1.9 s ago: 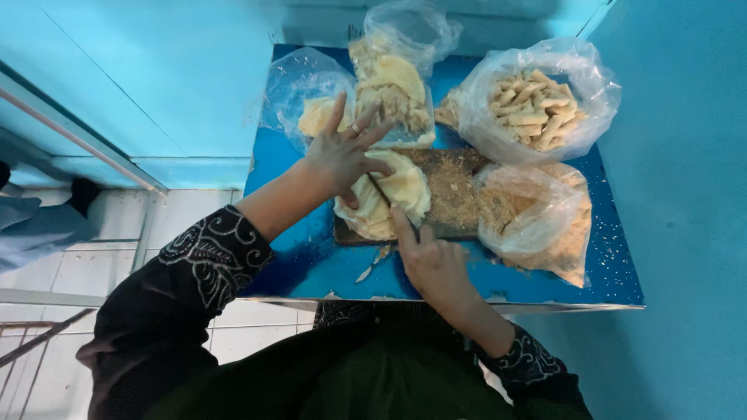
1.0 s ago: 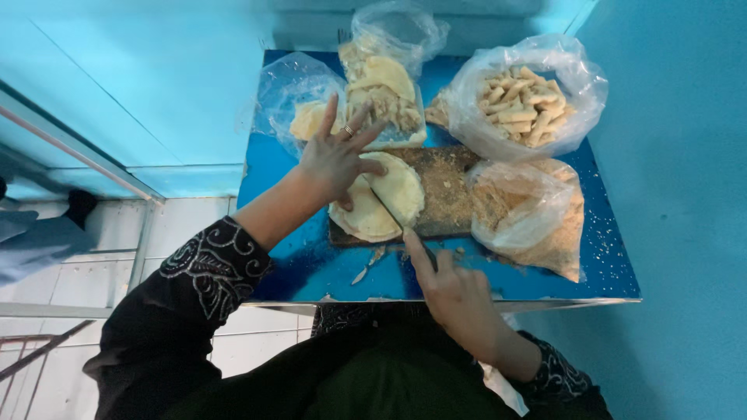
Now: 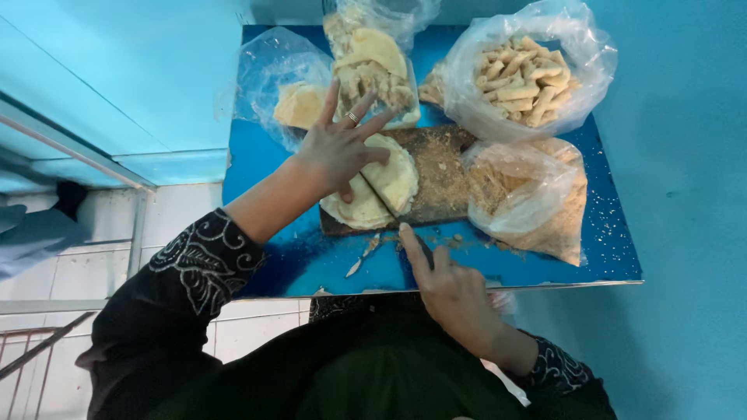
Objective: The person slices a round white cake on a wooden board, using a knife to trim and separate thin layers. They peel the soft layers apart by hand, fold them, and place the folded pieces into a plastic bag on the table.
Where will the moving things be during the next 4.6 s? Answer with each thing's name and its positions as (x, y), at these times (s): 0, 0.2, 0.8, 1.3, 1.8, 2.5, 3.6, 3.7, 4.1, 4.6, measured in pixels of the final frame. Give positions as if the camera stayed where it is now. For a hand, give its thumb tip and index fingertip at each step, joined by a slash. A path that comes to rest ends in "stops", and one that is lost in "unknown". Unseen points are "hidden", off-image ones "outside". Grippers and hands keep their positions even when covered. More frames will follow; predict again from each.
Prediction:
dark kitchen knife: (397, 219) (403, 228) (402, 223) (403, 222) (407, 227) (432, 230) (384, 200) (383, 199) (386, 202) (387, 203)
left hand: (342, 204)/(383, 165) (342, 204)/(385, 164) (344, 203)/(382, 162) (340, 198)/(382, 157) (340, 191)/(380, 151) (353, 188)/(363, 175) (342, 226)/(354, 195) (339, 219)/(354, 192) (353, 175)/(362, 169) (355, 161)/(354, 170)
right hand: (434, 271)/(408, 228) (435, 277)/(409, 233) (437, 272)/(413, 230) (439, 273)/(414, 233) (446, 279)/(422, 236) (468, 282)/(460, 241) (402, 236)/(404, 199) (401, 236)/(399, 200) (415, 241)/(398, 202) (411, 238)/(399, 201)

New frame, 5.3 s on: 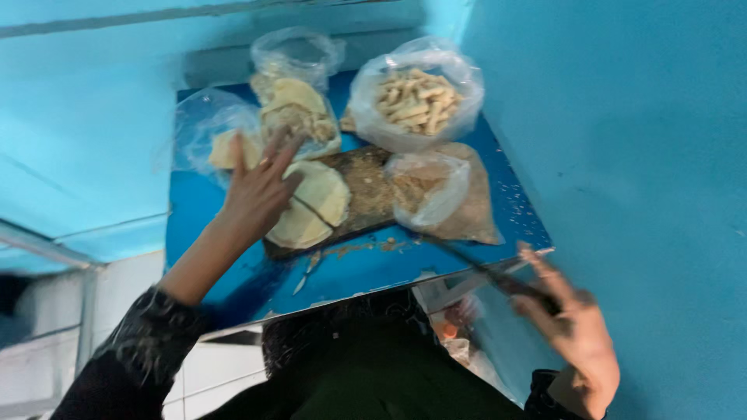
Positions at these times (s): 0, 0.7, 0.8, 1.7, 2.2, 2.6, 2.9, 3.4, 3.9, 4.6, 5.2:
dark kitchen knife: (484, 271) (504, 213) (506, 214) (503, 208) stops
layered white cake: (308, 205) (308, 205) (308, 205) (300, 197) (295, 183) (317, 192) (302, 189) (287, 215) (278, 224) (270, 233) (270, 233)
half-round stack of cake layers: hidden hidden hidden (294, 203) (284, 182) (268, 191) (224, 206) (215, 235) (194, 219) (224, 234) (300, 190)
left hand: (281, 195)/(294, 176) (305, 252)/(298, 228) (309, 245)/(304, 226) (303, 224)/(310, 210) (282, 189)/(277, 174) (252, 183)/(254, 171) (209, 197)/(212, 182) (203, 230)/(205, 217) (171, 219)/(166, 200) (206, 238)/(206, 215) (278, 187)/(272, 158)
right hand: (511, 293)/(522, 256) (514, 204)/(523, 185) (517, 203)/(526, 183) (353, 210)/(339, 189) (340, 191)/(332, 180) (346, 175)/(345, 166) (321, 162)/(322, 154) (356, 183)/(334, 191) (293, 203)/(282, 199) (277, 199)/(252, 180) (329, 187)/(324, 180)

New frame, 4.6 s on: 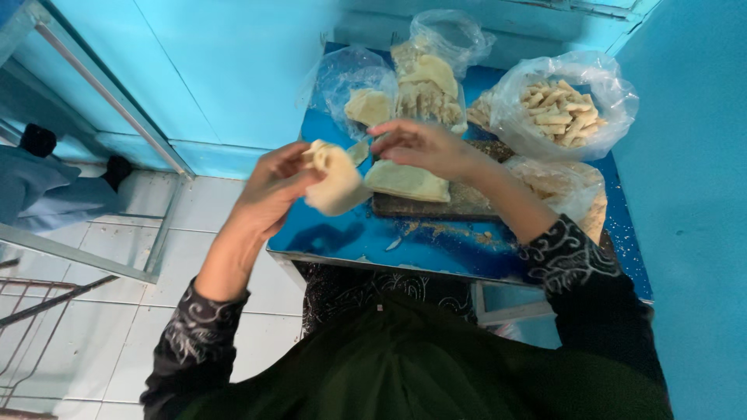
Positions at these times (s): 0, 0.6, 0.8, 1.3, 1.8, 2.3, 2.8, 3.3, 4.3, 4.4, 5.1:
half-round stack of cake layers: (335, 178) (407, 162) (410, 144) (414, 148) (412, 145) (407, 167) (417, 177) (437, 174) hidden hidden hidden
left hand: (320, 176)/(325, 156) (390, 153)/(391, 125) (386, 152)/(392, 129) (410, 165)/(411, 135) (392, 153)/(393, 141) (378, 175)/(394, 148) (388, 192)/(394, 173) (406, 195)/(404, 185) (373, 199)/(380, 188) stops
right hand: (388, 163)/(371, 139) (435, 169)/(432, 161) (434, 149)/(432, 139) (422, 148)/(422, 137) (436, 141)/(426, 114) (433, 165)/(422, 143) (436, 168)/(436, 157) (457, 167)/(458, 157) (445, 196)/(434, 189) (443, 199)/(433, 191) (441, 203)/(432, 191)

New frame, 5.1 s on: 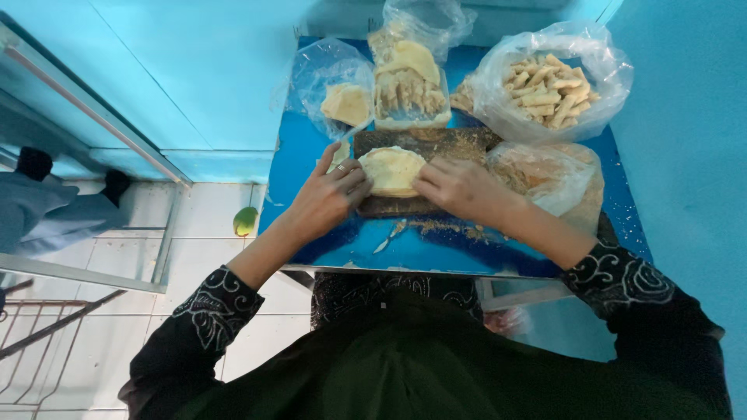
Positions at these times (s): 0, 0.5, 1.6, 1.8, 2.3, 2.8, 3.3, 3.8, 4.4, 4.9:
dark kitchen knife: (606, 229) (606, 229) (606, 229) (606, 229) (606, 229) (606, 229) (606, 229) (613, 223) (620, 218) (474, 202)
left hand: (356, 196)/(366, 184) (365, 194)/(369, 178) (373, 177)/(375, 130) (376, 176)/(379, 143) (367, 175)/(358, 143) (376, 180)/(370, 159) (375, 193)/(373, 181) (370, 197)/(366, 191) (355, 179)/(353, 166) (368, 199)/(364, 188)
right hand: (432, 196)/(421, 184) (426, 194)/(427, 184) (402, 177)/(405, 145) (399, 176)/(399, 146) (395, 147)/(391, 127) (416, 157)/(416, 135) (420, 173)/(419, 167) (538, 190)/(535, 166) (651, 249)/(646, 224) (483, 225)/(491, 197)

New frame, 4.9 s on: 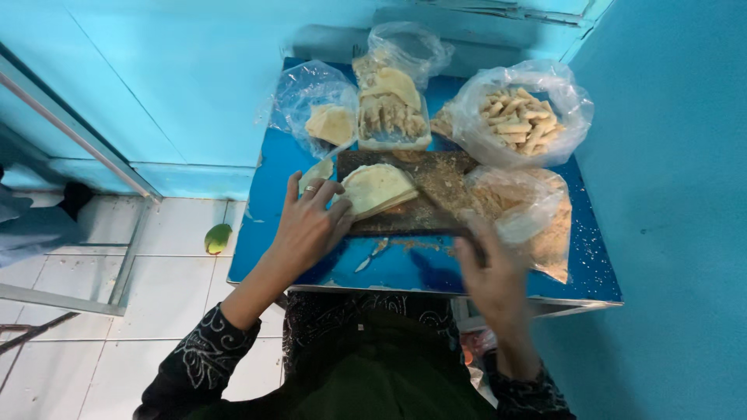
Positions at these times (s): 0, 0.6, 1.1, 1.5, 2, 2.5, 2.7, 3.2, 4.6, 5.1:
dark kitchen knife: (453, 223) (403, 205) (405, 212) (406, 212) (400, 218) (386, 215) (388, 216) (387, 209) (410, 242) (611, 239)
left hand: (349, 218)/(345, 207) (355, 206)/(352, 191) (355, 207)/(390, 163) (354, 210)/(389, 162) (352, 217)/(385, 192) (347, 215)/(385, 189) (349, 216)/(385, 189) (348, 213)/(386, 185) (351, 208)/(385, 183) (345, 204)/(383, 176)
right hand: (461, 244)/(468, 218) (422, 245)/(437, 220) (429, 246)/(434, 225) (426, 253)/(431, 224) (414, 260)/(416, 225) (406, 259)/(400, 222) (410, 259)/(399, 220) (408, 244)/(396, 208) (442, 306)/(439, 267) (616, 275)/(620, 268)

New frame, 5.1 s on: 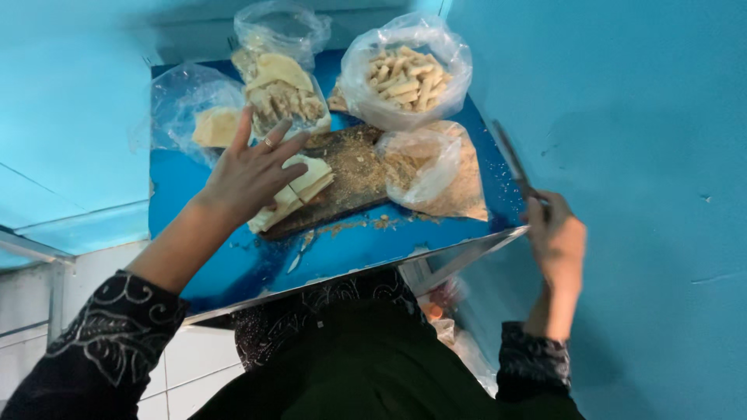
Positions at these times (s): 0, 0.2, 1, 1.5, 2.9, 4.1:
dark kitchen knife: (517, 169) hidden hidden hidden hidden (493, 196)
layered white cake: (292, 191) (292, 191) (280, 198) (283, 194) (293, 194) (231, 117)
quarter stack of cake layers: hidden hidden (314, 176) (315, 172) (225, 129) hidden
left hand: (269, 206)/(299, 167) (269, 203)/(283, 162) (275, 200)/(248, 207) (284, 202)/(259, 202) (287, 205)/(281, 186) (236, 127)/(216, 101)
right hand: (531, 200)/(534, 192) (487, 175)/(491, 172) (330, 170)/(333, 155) (323, 185)/(328, 163) (236, 121)/(217, 83) (301, 222)/(293, 213)

